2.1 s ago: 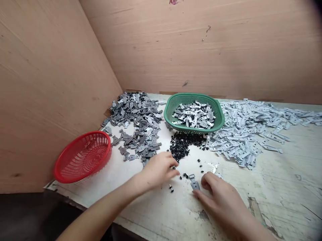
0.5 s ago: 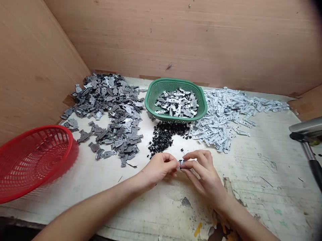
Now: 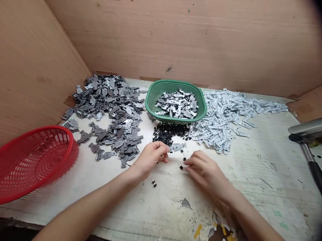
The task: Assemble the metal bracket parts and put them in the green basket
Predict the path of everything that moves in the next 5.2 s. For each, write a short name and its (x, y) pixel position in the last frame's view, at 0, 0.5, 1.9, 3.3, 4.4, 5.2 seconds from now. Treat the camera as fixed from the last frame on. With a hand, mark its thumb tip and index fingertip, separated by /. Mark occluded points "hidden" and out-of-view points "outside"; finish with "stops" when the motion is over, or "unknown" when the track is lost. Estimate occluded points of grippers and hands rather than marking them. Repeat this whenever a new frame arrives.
gray metal base plate: (177, 147) (179, 150) (183, 160) (186, 164) (191, 108) hidden
gray metal base plate: hidden hidden hidden hidden (151, 138) (157, 146)
white metal cover plate: hidden hidden (199, 163) (187, 163) (191, 107) hidden
small black wheel axle: (171, 149) (172, 151) (176, 160) (180, 163) hidden hidden
small black wheel axle: (182, 167) (191, 161) (190, 160) (194, 164) hidden hidden
left hand: (171, 149)/(168, 153) (172, 150)/(169, 155) (176, 159)/(173, 162) (181, 162)/(176, 165) (157, 139)/(154, 135) (162, 149)/(164, 146)
right hand: (189, 164)/(186, 165) (197, 162)/(190, 161) (206, 169)/(209, 170) (195, 162)/(196, 163) (203, 109)/(201, 120) (194, 138)/(192, 141)

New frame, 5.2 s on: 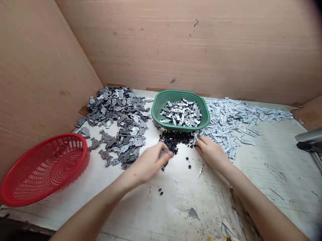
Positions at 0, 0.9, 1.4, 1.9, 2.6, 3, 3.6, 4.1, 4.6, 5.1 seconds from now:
gray metal base plate: (164, 153) (190, 172) (188, 172) (190, 170) (186, 170) (186, 164) (187, 168) (190, 172) (187, 169) (186, 168)
small black wheel axle: hidden (202, 161) (192, 164) (192, 164) (184, 170) (178, 164) (179, 166) (183, 171) (180, 169) (179, 168)
small black wheel axle: hidden hidden hidden hidden hidden hidden hidden (201, 159) (194, 169) (193, 169)
left hand: (169, 155)/(170, 153) (188, 173)/(187, 179) (186, 166)/(184, 172) (188, 171)/(183, 168) (186, 169)/(181, 174) (179, 163)/(176, 167) (179, 165)/(176, 169) (184, 170)/(179, 173) (180, 167)/(176, 172) (179, 166)/(175, 170)
right hand: (199, 146)/(197, 149) (204, 165)/(203, 161) (196, 165)/(195, 164) (195, 164)/(193, 164) (191, 173)/(187, 174) (199, 164)/(196, 164) (201, 163)/(196, 167) (207, 162)/(201, 160) (198, 175)/(195, 177) (213, 147)/(207, 143)

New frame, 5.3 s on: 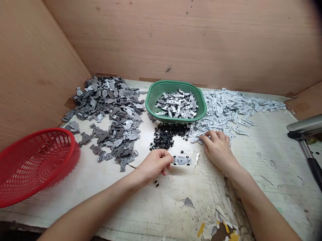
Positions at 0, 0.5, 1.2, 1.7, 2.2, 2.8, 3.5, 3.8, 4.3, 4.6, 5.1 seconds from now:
gray metal base plate: hidden hidden hidden hidden hidden hidden (131, 134) (184, 165) (187, 168) (183, 161) (182, 162)
white metal cover plate: (197, 139) (200, 143) (185, 162) (185, 160) (179, 164) (176, 161) hidden hidden hidden hidden hidden
small black wheel axle: hidden hidden hidden hidden hidden hidden (182, 151) (188, 151) (192, 152) (184, 159) (180, 162)
left hand: (175, 159)/(170, 163) (175, 159)/(171, 163) (177, 161)/(172, 164) (178, 160)/(173, 164) (185, 164)/(180, 164) (182, 162)/(181, 165) (130, 137)/(128, 139) (176, 162)/(174, 167) (179, 170)/(177, 168) (182, 164)/(177, 164) (182, 161)/(178, 166)
right hand: (207, 142)/(201, 140) (210, 147)/(206, 144) (194, 161)/(191, 161) (194, 160)/(195, 158) (188, 163)/(190, 170) (184, 163)/(187, 169) (182, 152)/(181, 154) (191, 153)/(189, 154) (195, 157)/(193, 158) (192, 164)/(187, 166) (186, 165)/(183, 166)

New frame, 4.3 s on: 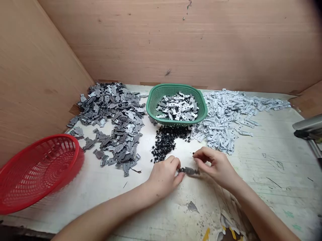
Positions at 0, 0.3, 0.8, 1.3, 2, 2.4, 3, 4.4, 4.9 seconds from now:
gray metal base plate: (189, 171) (185, 164) (184, 166) (185, 165) (181, 154) (183, 160) (182, 159) (184, 161) (185, 163)
white metal cover plate: hidden hidden hidden hidden hidden hidden hidden (211, 154) (187, 162)
small black wheel axle: (194, 155) (185, 162) (182, 165) (181, 166) (174, 155) (177, 161) (175, 159) (176, 161) (177, 161)
small black wheel axle: (159, 188) (159, 188) (159, 188) (159, 188) (179, 170) (190, 159) (188, 159) (190, 161) (191, 162)
left hand: (182, 173)/(179, 171) (184, 167)/(179, 167) (184, 164)/(180, 169) (181, 163)/(177, 168) (173, 153)/(170, 158) (177, 159)/(173, 166) (174, 158)/(171, 163) (176, 160)/(172, 165) (178, 160)/(174, 165)
right hand: (197, 159)/(195, 160) (194, 167)/(189, 169) (188, 168)/(185, 169) (191, 172)/(189, 175) (184, 181)/(182, 189) (196, 161)/(193, 163) (209, 138)/(203, 136) (218, 154)/(220, 162) (196, 163)/(199, 177)

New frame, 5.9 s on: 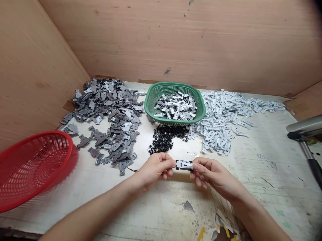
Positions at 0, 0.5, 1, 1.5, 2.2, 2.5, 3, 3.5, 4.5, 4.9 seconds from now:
gray metal base plate: (184, 166) (182, 166) (177, 169) (176, 170) (176, 167) (178, 172) hidden hidden hidden hidden
gray metal base plate: hidden hidden hidden hidden hidden hidden hidden (169, 161) (172, 155) (164, 151)
white metal cover plate: (185, 165) (183, 165) (178, 168) (177, 169) (177, 166) (178, 171) hidden hidden hidden hidden
small black wheel axle: (191, 166) (188, 167) (185, 172) (184, 175) (185, 177) (186, 178) hidden hidden hidden hidden
left hand: (178, 162)/(173, 166) (182, 164)/(178, 160) (184, 168)/(178, 173) (185, 172)/(178, 175) (184, 167)/(177, 170) (186, 177)/(181, 178) (124, 159)/(123, 156) (177, 179)/(177, 182) (174, 155)/(176, 157) (167, 144)/(169, 146)
right hand: (193, 165)/(194, 174) (190, 167)/(195, 174) (188, 174)/(189, 176) (183, 174)/(189, 179) (180, 174)/(182, 179) (185, 179)/(189, 186) (185, 127)/(194, 135) (207, 145)/(204, 149) (200, 151)/(195, 151) (190, 158)/(183, 158)

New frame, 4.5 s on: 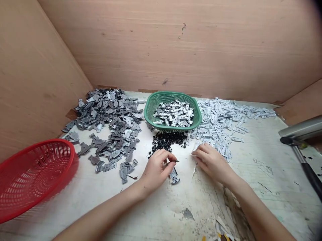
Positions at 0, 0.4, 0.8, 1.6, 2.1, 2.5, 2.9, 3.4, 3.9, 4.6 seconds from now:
gray metal base plate: (171, 161) (163, 158) (166, 149) (179, 152) (181, 167) (180, 184) (180, 167) (177, 170) (179, 164) (179, 167)
gray metal plate piece: (174, 176) (174, 176) (175, 165) hidden hidden hidden hidden hidden hidden hidden
small black wheel axle: hidden hidden hidden hidden hidden (195, 151) (186, 163) (175, 169) (172, 165) (173, 168)
left hand: (174, 162)/(175, 163) (166, 150)/(168, 152) (166, 153)/(165, 142) (174, 156)/(170, 157) (172, 166)/(174, 168) (173, 178)/(175, 175) (175, 175)/(176, 173) (176, 168)/(169, 162) (172, 164)/(166, 158) (172, 167)/(168, 159)
right hand: (198, 156)/(193, 157) (189, 164)/(182, 164) (182, 171)/(180, 175) (254, 161)/(252, 162) (187, 147)/(185, 149) (197, 152)/(195, 151) (192, 166)/(187, 168) (181, 172)/(177, 174) (185, 150)/(181, 155) (190, 169)/(187, 173)

